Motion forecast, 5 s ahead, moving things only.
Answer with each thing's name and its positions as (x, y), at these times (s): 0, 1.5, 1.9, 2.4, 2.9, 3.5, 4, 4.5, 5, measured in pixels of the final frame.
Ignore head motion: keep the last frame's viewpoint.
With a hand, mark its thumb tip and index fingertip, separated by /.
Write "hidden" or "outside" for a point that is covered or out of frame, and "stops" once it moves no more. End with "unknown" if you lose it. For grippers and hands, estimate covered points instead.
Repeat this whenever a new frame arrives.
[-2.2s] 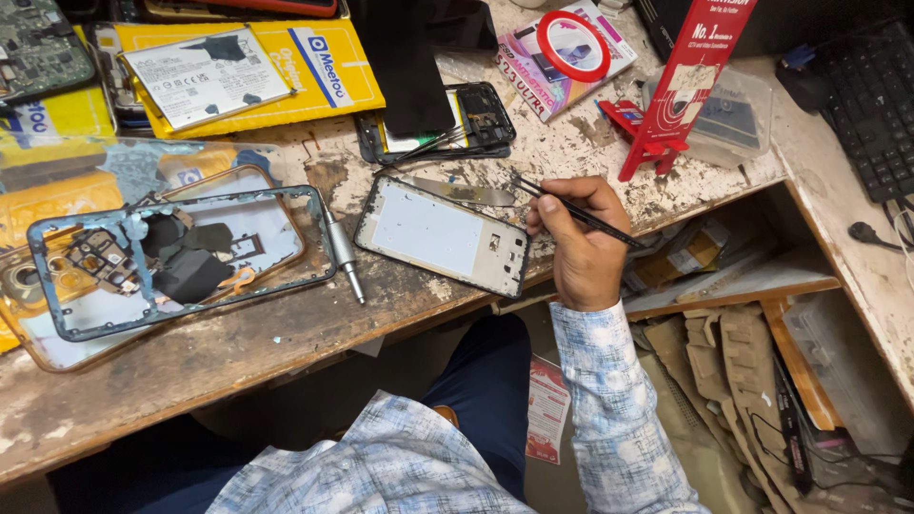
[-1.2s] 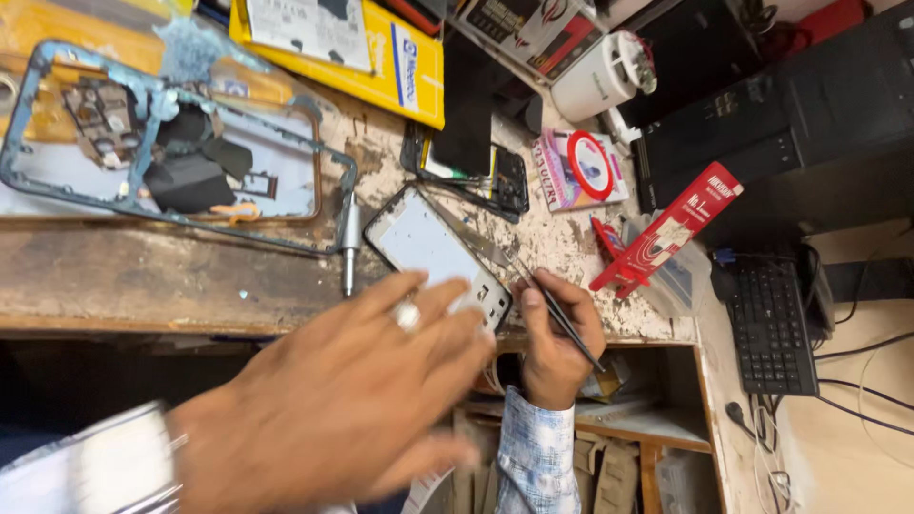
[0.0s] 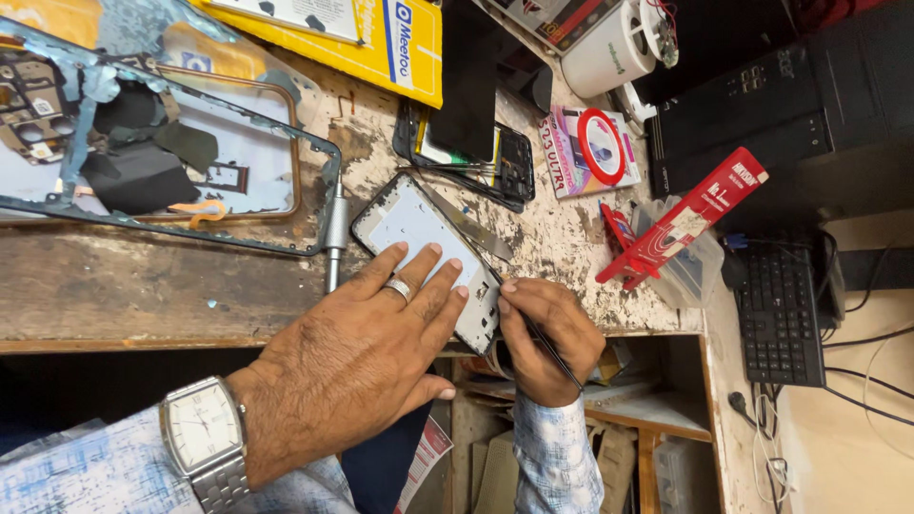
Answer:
phone frame with pale blue panel: (430, 258) (433, 255) (431, 257) (435, 258) (438, 253) (468, 257) (442, 339) (309, 321) (274, 298)
black tweezers: (537, 333) (560, 335) (515, 294) (534, 311) (562, 335) (568, 354) (619, 420) (558, 407) (436, 294)
left hand: (445, 402)/(456, 288) (445, 397)/(458, 289) (446, 395)/(459, 290) (448, 396)/(461, 289) (445, 393)/(466, 286) (439, 390)/(426, 368) (406, 241)/(409, 270) (190, 188)/(362, 320) (115, 154)/(295, 263)
right hand: (503, 296)/(511, 287) (524, 290)/(532, 278) (490, 259)/(499, 255) (513, 266)/(524, 272) (505, 317)/(543, 299) (480, 357)/(547, 322) (506, 438)/(555, 382) (480, 442)/(458, 300) (400, 255)/(427, 218)

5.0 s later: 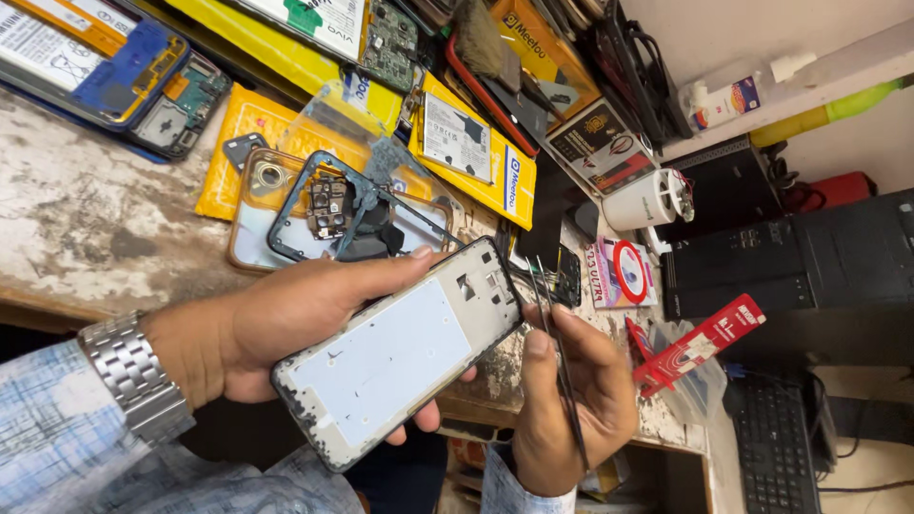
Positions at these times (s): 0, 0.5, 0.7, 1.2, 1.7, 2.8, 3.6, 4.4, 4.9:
black tweezers: (560, 363) (571, 332) (574, 322) (576, 318) (580, 306) (584, 307) (575, 324) (459, 390) (471, 380)
left hand: (421, 254)/(479, 329) (426, 258)/(479, 335) (424, 261)/(477, 336) (423, 261)/(473, 343) (427, 265)/(471, 349) (435, 267)/(473, 353) (430, 263)/(471, 352) (388, 189)/(471, 269) (387, 195)/(464, 271)
right hand: (537, 334)/(559, 313) (536, 308)/(549, 293) (540, 303)/(554, 288) (548, 299)/(558, 285) (551, 298)/(556, 282) (561, 290)/(568, 282) (547, 302)/(560, 293) (419, 357)/(437, 337) (419, 355)/(451, 346)

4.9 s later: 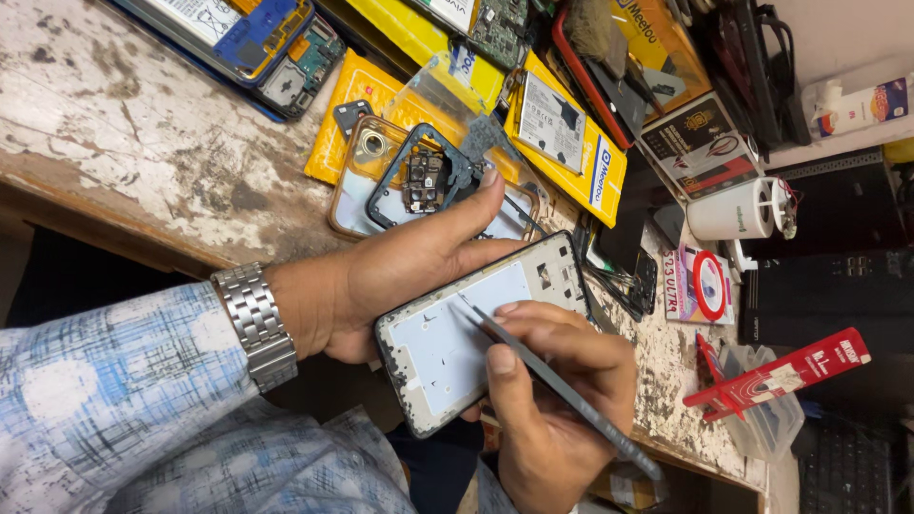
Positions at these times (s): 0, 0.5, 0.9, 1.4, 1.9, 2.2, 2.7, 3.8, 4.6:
black tweezers: (557, 385) (516, 399) (516, 394) (547, 382) (581, 374) (612, 369) (633, 354) (637, 339) (639, 345)
left hand: (496, 180)/(553, 268) (491, 171)/(544, 263) (489, 171)/(551, 264) (494, 172)/(558, 263) (506, 209)/(557, 304) (520, 233)/(533, 353) (523, 243)/(533, 356) stops
right hand: (503, 350)/(539, 346) (455, 355)/(482, 351) (463, 348)/(489, 351) (499, 325)/(522, 331) (545, 315)/(565, 321) (574, 303)/(593, 313) (595, 287)/(616, 298) (602, 281)/(623, 286) (599, 283)/(622, 289)

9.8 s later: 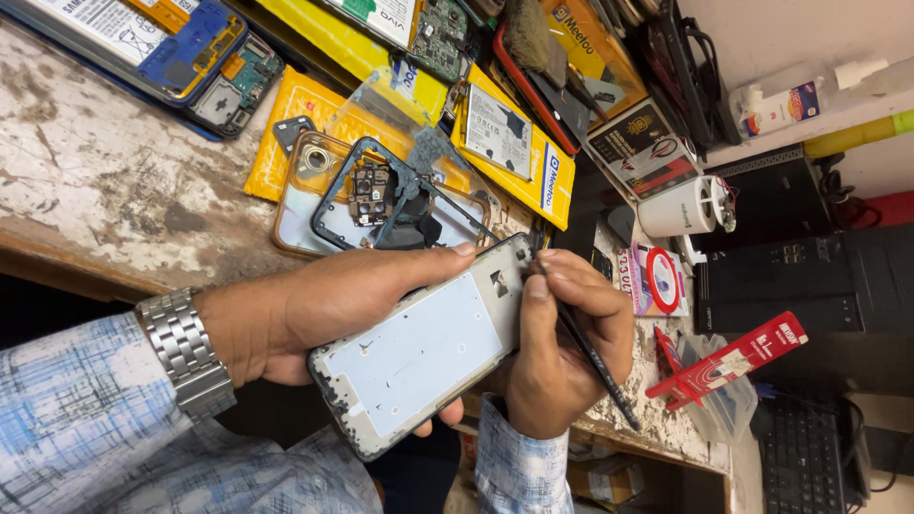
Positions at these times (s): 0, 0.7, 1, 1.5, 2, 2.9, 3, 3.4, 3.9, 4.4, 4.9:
phone frame with pale blue panel: (424, 346) (432, 339) (429, 330) (583, 302) (447, 358) (434, 347) (434, 347) (435, 356) (435, 358) (431, 358) (432, 368)
black tweezers: (583, 340) (586, 323) (683, 358) (572, 354) (653, 401) (591, 405) (587, 399) (586, 389) (588, 383) (580, 374) (594, 359)
left hand: (461, 251)/(483, 354) (461, 244)/(488, 342) (453, 237)/(485, 320) (578, 329)/(519, 323) (484, 270)/(509, 355) (458, 253)/(503, 333) (460, 253)/(503, 335) (470, 265)/(497, 362) (468, 270)/(496, 357) (467, 269)/(493, 358) (470, 280)/(490, 378)
right hand: (538, 278)/(556, 283) (552, 273)/(570, 277) (656, 329)/(636, 328) (568, 353)/(560, 375) (657, 382)/(645, 379) (562, 341)/(576, 335) (560, 339)/(574, 333) (558, 330)/(568, 321) (556, 318)/(568, 316) (552, 312)/(563, 309) (554, 301)/(563, 300)

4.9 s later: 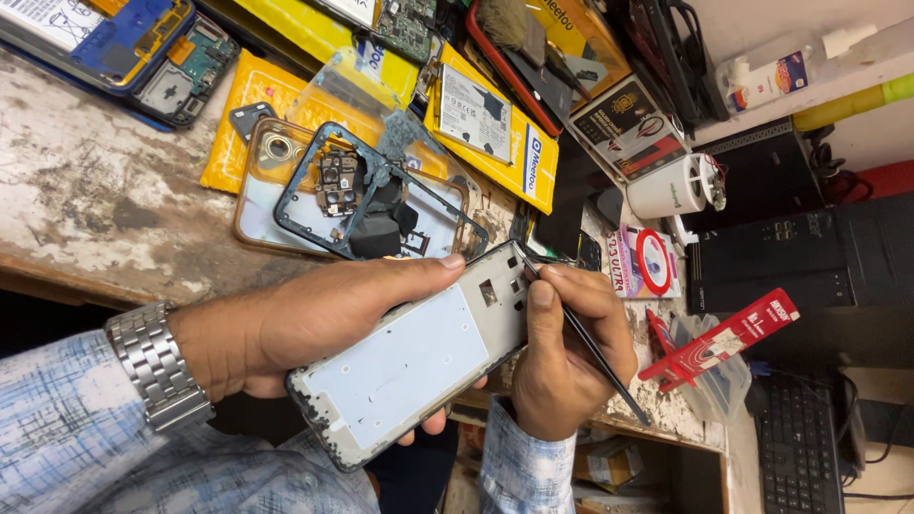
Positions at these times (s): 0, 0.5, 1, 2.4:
black tweezers: (584, 338) (589, 333) (598, 323) (587, 336)
right hand: (541, 281)/(551, 279) (541, 286)/(548, 285) (559, 277)/(569, 274) (530, 280)/(536, 280)

